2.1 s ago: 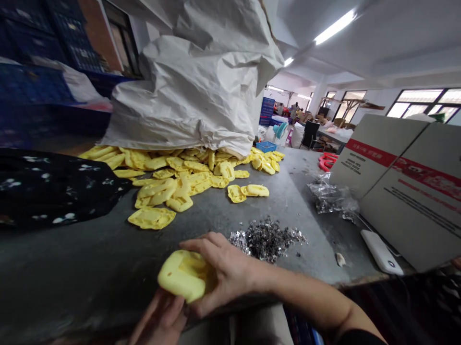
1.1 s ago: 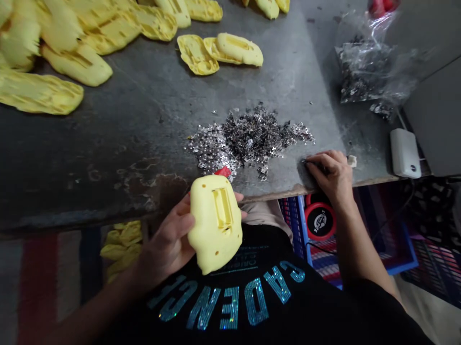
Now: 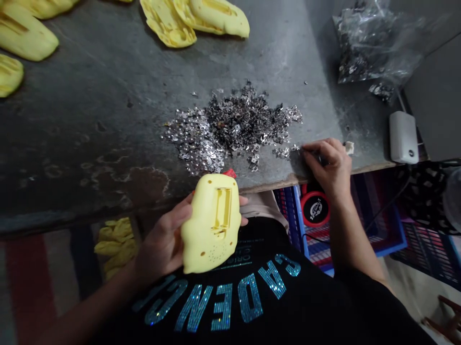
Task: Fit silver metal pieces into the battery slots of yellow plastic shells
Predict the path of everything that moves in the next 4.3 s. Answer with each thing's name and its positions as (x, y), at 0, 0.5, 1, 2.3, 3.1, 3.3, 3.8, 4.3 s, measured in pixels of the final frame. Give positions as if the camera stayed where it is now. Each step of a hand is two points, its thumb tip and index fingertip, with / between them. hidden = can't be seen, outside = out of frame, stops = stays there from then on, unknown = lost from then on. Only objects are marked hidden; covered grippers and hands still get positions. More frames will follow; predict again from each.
yellow plastic shell: (212, 221) (212, 225) (215, 241) (220, 257) (205, 259) (215, 252) (220, 248) (219, 250)
small silver metal piece: hidden (295, 149) (229, 201) (232, 216) (233, 209) (235, 215) (232, 219) (231, 216)
left hand: (186, 202)/(227, 182) (195, 200)/(236, 188) (186, 216)/(244, 194) (190, 233)/(248, 202) (180, 231)/(234, 216) (186, 225)/(237, 197) (183, 234)/(242, 189) (194, 239)/(240, 190)
right hand: (304, 151)/(301, 151) (296, 153)/(294, 153) (239, 206)/(228, 212) (249, 214)/(228, 224) (255, 210)/(228, 222) (255, 213)/(227, 227) (255, 214)/(223, 232) (248, 212)/(223, 226)

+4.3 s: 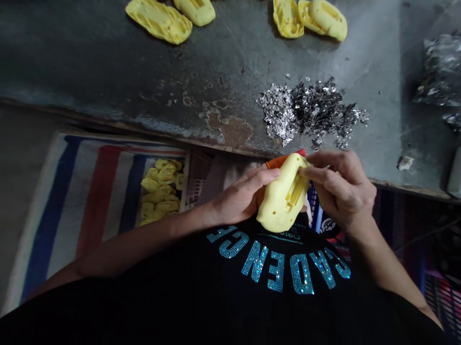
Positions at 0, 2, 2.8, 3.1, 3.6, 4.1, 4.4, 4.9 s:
yellow plastic shell: (284, 193) (265, 146) (273, 150) (276, 159) (280, 171) (282, 178) stops
small silver metal piece: hidden hidden (314, 148) (315, 150) (297, 164) stops
left hand: (285, 169)/(306, 157) (263, 172)/(261, 126) (258, 139)/(283, 137) (264, 143)/(291, 151) (269, 153)/(296, 164) (276, 159)/(301, 173) (276, 160)/(302, 170) (276, 162)/(305, 164)
right hand: (311, 174)/(295, 175) (302, 166)/(295, 162) (315, 151)/(313, 148) (312, 155)/(311, 151) (298, 169)/(295, 167) (300, 177)/(292, 174) (301, 178)/(289, 172) (308, 173)/(297, 171)

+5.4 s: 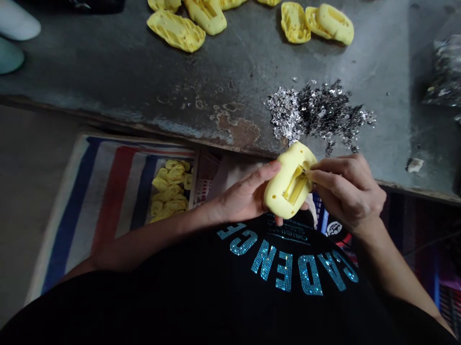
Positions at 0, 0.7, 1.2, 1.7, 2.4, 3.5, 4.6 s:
yellow plastic shell: (290, 180) (293, 181) (301, 180) (313, 182) (259, 147) (282, 172) (286, 180)
small silver metal piece: hidden hidden hidden hidden (304, 150) (308, 152) (293, 164)
left hand: (284, 161)/(314, 166) (286, 171)/(305, 169) (298, 198)/(303, 159) (301, 199)/(307, 179) (247, 143)/(266, 132) (270, 163)/(290, 152) (275, 167)/(296, 160)
right hand: (316, 177)/(303, 175) (314, 179)/(309, 175) (302, 180)/(307, 147) (313, 183)/(330, 154) (316, 154)/(305, 150) (308, 151)/(308, 157) (296, 164)/(297, 169)

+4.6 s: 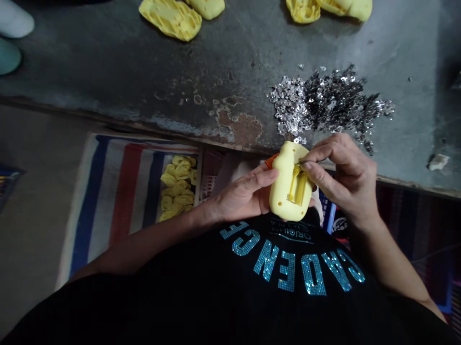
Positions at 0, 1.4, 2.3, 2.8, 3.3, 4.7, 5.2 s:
yellow plastic shell: (291, 181) (303, 153) (307, 155) (309, 159) (322, 143) (328, 124) hidden
yellow plastic shell: (352, 8) (352, 8) (352, 8) (352, 8) (352, 8) (352, 8) outside
small silver metal piece: (299, 164) (324, 125) (310, 146) (318, 151) hidden hidden hidden
left hand: (279, 168)/(302, 158) (293, 133)/(314, 136) (298, 143)/(309, 141) (306, 151)/(307, 137) (330, 157)/(322, 113) (313, 157)/(322, 127) unknown
right hand: (302, 164)/(303, 170) (321, 129)/(325, 134) (313, 152)/(312, 147) (318, 152)/(319, 128) (323, 145)/(338, 113) (316, 136)/(392, 81) outside

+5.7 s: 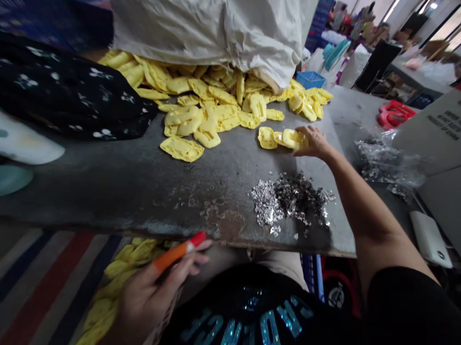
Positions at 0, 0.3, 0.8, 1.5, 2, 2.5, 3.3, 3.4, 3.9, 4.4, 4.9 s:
yellow plastic shell: (294, 139) (263, 276) (283, 266) (279, 271) (289, 278) (287, 278) (288, 274) (288, 275) (282, 281) (280, 293) (283, 295)
small silver metal piece: hidden hidden hidden hidden hidden (327, 224) (325, 232) (325, 233) (315, 251) (299, 261) (300, 264)
right hand: (288, 147)/(290, 129) (273, 261)/(250, 239) (334, 245)/(333, 240) (294, 294)/(286, 269) (333, 230)/(333, 234) (331, 226)/(330, 227) (329, 235)/(326, 233) (328, 234)/(325, 233) (319, 252)/(319, 253) (302, 271)/(297, 268) (304, 271)/(297, 270)

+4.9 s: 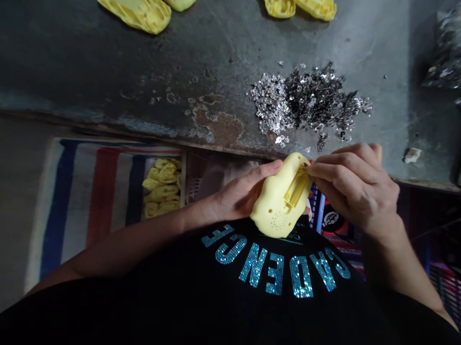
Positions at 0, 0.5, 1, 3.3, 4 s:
yellow plastic shell: (282, 196) (278, 195) (278, 194) (280, 164) (275, 182)
small silver metal piece: hidden hidden hidden (359, 155) (293, 173)
left hand: (286, 159)/(313, 172) (282, 160)/(313, 172) (280, 156)/(309, 173) (261, 138)/(295, 150) (274, 153)/(309, 158)
right hand: (309, 176)/(302, 172) (313, 171)/(302, 163) (314, 173)/(302, 163) (359, 156)/(359, 155) (297, 178)/(292, 179)

